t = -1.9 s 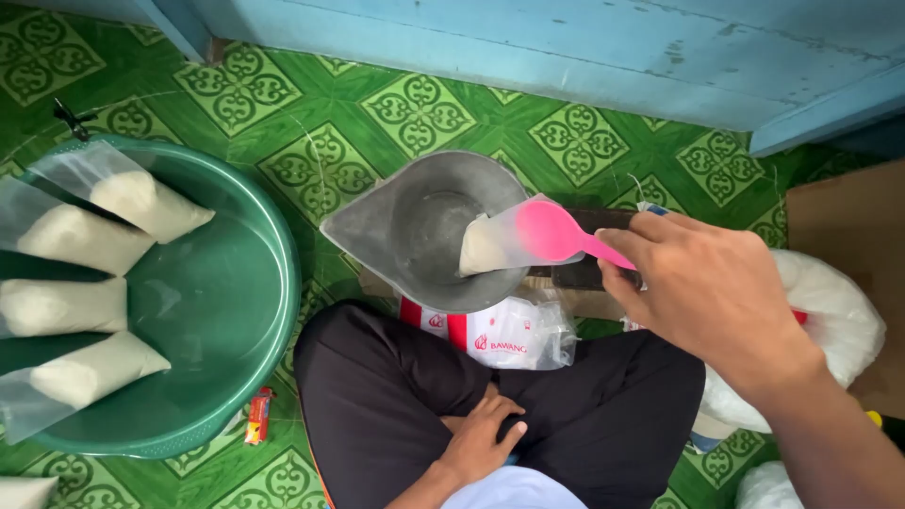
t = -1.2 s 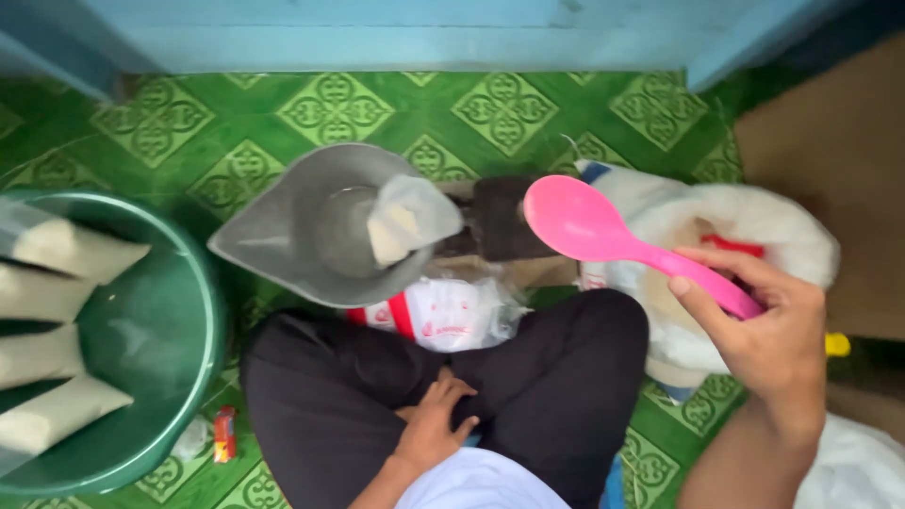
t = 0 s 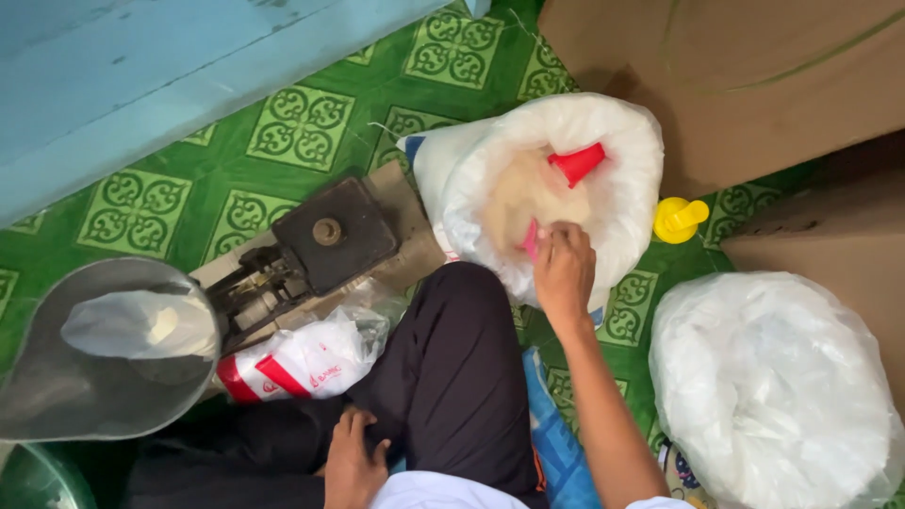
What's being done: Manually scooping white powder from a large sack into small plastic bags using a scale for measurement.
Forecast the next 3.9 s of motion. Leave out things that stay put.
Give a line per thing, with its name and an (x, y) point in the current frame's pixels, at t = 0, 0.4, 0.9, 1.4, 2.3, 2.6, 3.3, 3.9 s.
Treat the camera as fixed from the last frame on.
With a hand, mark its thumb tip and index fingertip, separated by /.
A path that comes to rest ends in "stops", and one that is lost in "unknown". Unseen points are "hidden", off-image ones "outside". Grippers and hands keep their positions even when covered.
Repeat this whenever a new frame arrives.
pink plastic spoon: (534, 243) (524, 260) stops
small clear plastic bag partly filled with white powder: (144, 325) (144, 325) (168, 323) (214, 300) (210, 306) (184, 314) (186, 310) (163, 326)
left hand: (384, 444)/(375, 422) (341, 444)/(343, 427) (137, 412)/(88, 392) (189, 367)/(150, 320) (161, 379)/(132, 326) (124, 388)/(97, 331) (159, 375)/(146, 332) (108, 403)/(90, 354)
right hand: (546, 234)/(544, 235) (433, 280)/(460, 228) (119, 340)/(87, 290) (154, 303)/(156, 295) (144, 304)/(129, 299) (92, 312)/(77, 304) (88, 402)/(104, 395) (63, 345)/(84, 341)

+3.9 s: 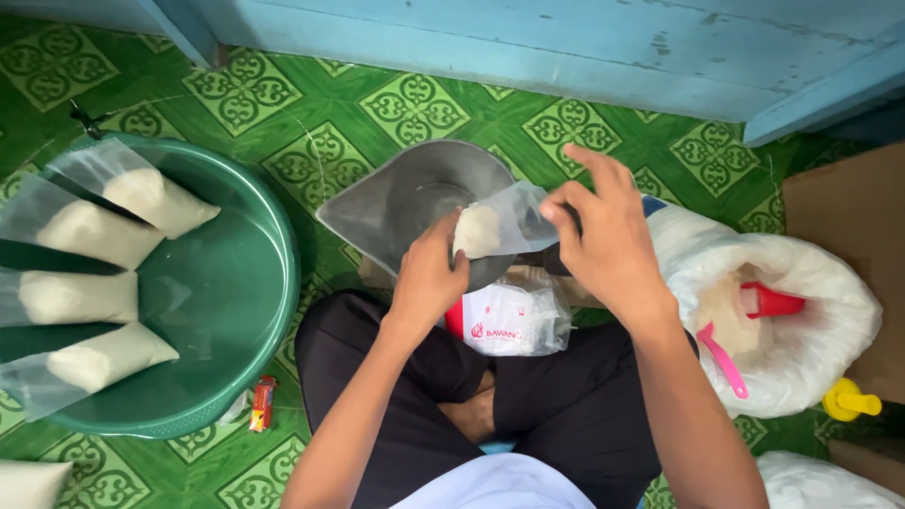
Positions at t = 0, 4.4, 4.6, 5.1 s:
pink plastic spoon: (720, 358) (833, 331) (834, 311) (684, 245)
left hand: (459, 255)/(459, 210) (417, 413)/(398, 394) (445, 396)/(433, 377) (521, 292)/(493, 240)
right hand: (549, 205)/(556, 211) (882, 374)/(888, 354) (895, 349)/(897, 321) (742, 266)/(744, 248)

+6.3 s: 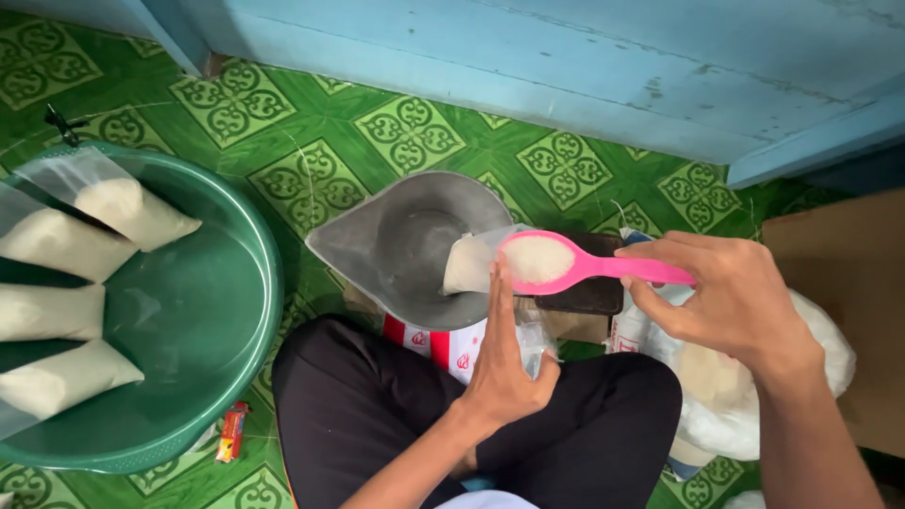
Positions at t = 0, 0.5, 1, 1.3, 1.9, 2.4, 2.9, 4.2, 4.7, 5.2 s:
pink plastic spoon: (591, 266) (574, 263) (569, 264) (570, 266) (573, 264) (566, 267) (549, 268) (748, 398) (712, 353) (739, 378)
left hand: (545, 354)/(503, 273) (539, 357)/(495, 275) (543, 453)/(562, 429) (521, 480)/(538, 457) (509, 464)/(517, 451) (510, 461)/(517, 453) (510, 461)/(516, 453) (502, 466)/(503, 448) (498, 461)/(499, 442) (497, 460)/(498, 443)
right hand: (636, 277)/(620, 252) (620, 274)/(599, 248) (615, 274)/(596, 251) (615, 278)/(599, 254) (620, 275)/(603, 251) (602, 280)/(595, 252) (573, 287)/(575, 272) (749, 434)/(746, 417) (709, 371)/(703, 358) (739, 411)/(739, 389)

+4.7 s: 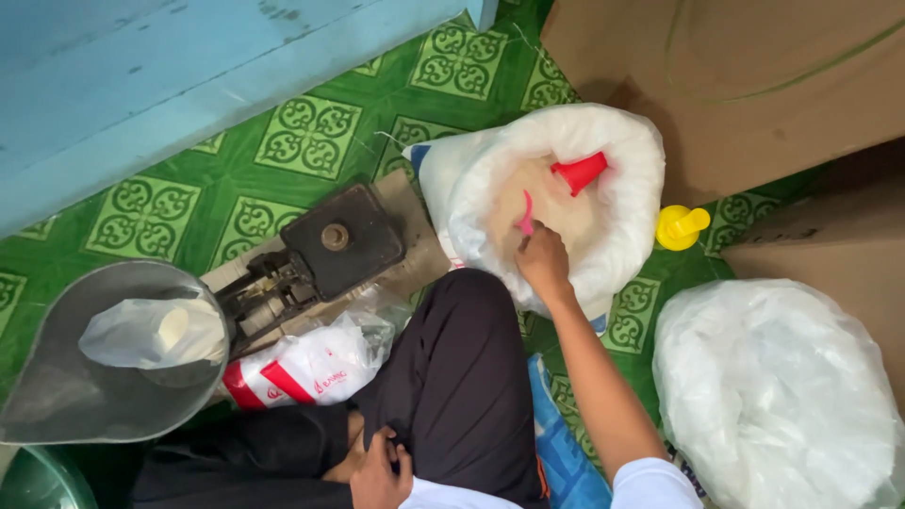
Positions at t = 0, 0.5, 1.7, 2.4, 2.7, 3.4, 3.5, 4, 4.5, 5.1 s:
pink plastic spoon: (527, 222) (539, 239) (546, 257) (557, 255) (546, 259) (270, 370) (231, 371) (130, 350) (96, 353) (83, 364)
small clear plastic bag partly filled with white powder: (153, 332) (153, 332) (153, 332) (153, 332) (153, 332) (153, 332) (153, 332) (166, 340) stops
left hand: (400, 450)/(393, 432) (397, 451)/(391, 435) (398, 453)/(391, 438) (396, 452)/(391, 438) (397, 454)/(391, 440) (286, 481)/(283, 458) (243, 482)/(237, 459) (121, 443)/(20, 421) (155, 434)/(0, 420) (154, 438)/(14, 411)
right hand: (531, 242)/(526, 230) (553, 272)/(549, 247) (559, 281)/(562, 269) (570, 283)/(574, 269) (570, 288)/(574, 269) (315, 378)/(302, 361) (275, 376)/(260, 354) (163, 345)/(145, 326) (119, 346)/(109, 326) (99, 363)/(95, 338)

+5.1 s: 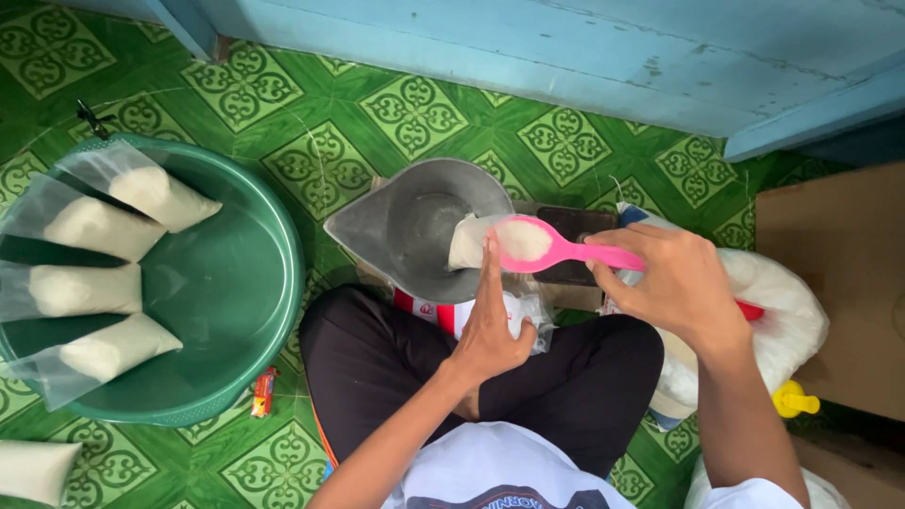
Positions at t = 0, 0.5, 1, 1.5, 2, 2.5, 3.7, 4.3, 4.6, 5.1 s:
pink plastic spoon: (566, 250) (551, 244) (550, 243) (554, 246) (552, 249) (539, 251) (759, 335) (694, 333) (697, 321) (718, 349)
left hand: (525, 316)/(491, 244) (525, 321)/(491, 237) (475, 318)/(408, 253) (400, 349)/(379, 317) (368, 370)/(351, 341) (367, 371)/(351, 341) (379, 369)/(363, 342) (392, 365)/(377, 340) stops
right hand: (599, 262)/(586, 241) (579, 254)/(576, 242) (574, 254)/(573, 243) (576, 256)/(580, 248) (580, 260)/(577, 241) (565, 262)/(557, 254) (776, 365)/(774, 357) (692, 356)/(688, 352) (701, 335)/(687, 340) (721, 372)/(719, 364)

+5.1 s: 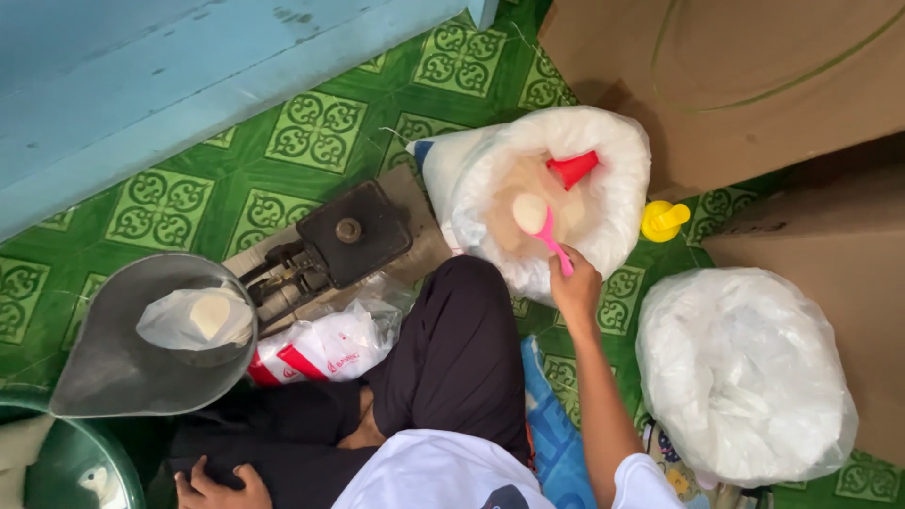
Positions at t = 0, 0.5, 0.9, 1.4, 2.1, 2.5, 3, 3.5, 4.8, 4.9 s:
pink plastic spoon: (544, 235) (534, 239) (537, 237) (546, 239) (554, 233) (526, 238) (316, 306) (204, 316) (223, 296) (221, 302)
left hand: (236, 472)/(204, 462) (237, 471)/(205, 464) (236, 472)/(206, 464) (236, 474)/(203, 465) (234, 473)/(200, 464) (211, 441)/(167, 445) (203, 439)/(163, 444) (191, 439)/(158, 443) (189, 354)/(163, 352) (178, 359)/(179, 368)
right hand: (556, 257)/(558, 246) (559, 261)/(554, 255) (561, 260)/(556, 253) (556, 262)/(558, 250) (568, 260)/(571, 247) (565, 258)/(561, 239) (355, 307)/(340, 286) (237, 315)/(224, 296) (252, 293)/(250, 277) (250, 297)/(244, 282)

